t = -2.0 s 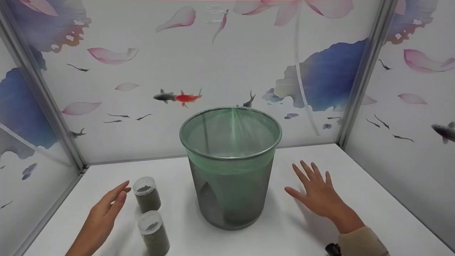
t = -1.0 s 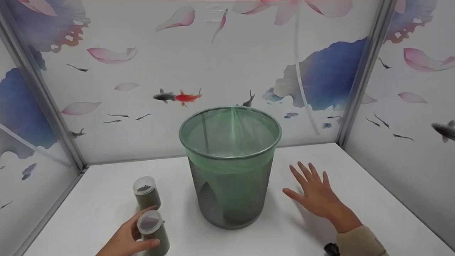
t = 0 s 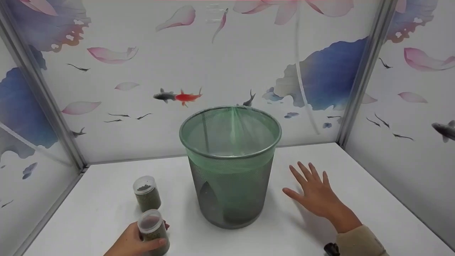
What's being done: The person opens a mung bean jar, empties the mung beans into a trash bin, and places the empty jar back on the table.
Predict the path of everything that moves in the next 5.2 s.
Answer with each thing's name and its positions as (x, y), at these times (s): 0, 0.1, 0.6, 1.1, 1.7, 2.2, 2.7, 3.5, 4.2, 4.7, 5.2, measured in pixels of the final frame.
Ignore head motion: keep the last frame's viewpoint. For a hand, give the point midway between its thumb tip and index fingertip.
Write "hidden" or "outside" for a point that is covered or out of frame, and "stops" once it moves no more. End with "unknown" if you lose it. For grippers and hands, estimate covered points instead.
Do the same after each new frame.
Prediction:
clear jar of mung beans: (154, 235) (155, 235) (158, 234) (168, 232) (186, 234) (199, 236) (215, 234) (230, 240) stops
translucent plastic jar lid: (150, 220) (150, 221) (153, 219) (163, 216) (182, 218) (196, 220) (213, 218) (230, 225) stops
left hand: (171, 228) (171, 228) (173, 226) (185, 224) (202, 228) (214, 230) (229, 230) (245, 235) (246, 234) (248, 235) (250, 235)

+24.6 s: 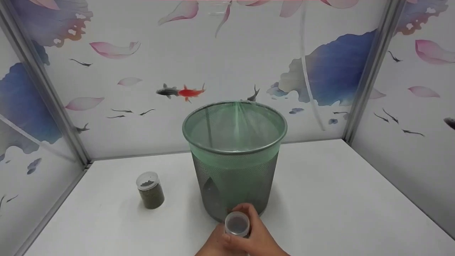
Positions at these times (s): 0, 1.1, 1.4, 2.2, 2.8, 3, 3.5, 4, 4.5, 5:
translucent plastic jar lid: (237, 223) (237, 224) (237, 223) (237, 223) (238, 217) (243, 215) (255, 206) (272, 206) (281, 213) (280, 210)
right hand: (233, 220) (230, 220) (232, 219) (234, 220) (235, 213) (237, 209) (247, 202) (269, 211) (280, 219) (278, 213)

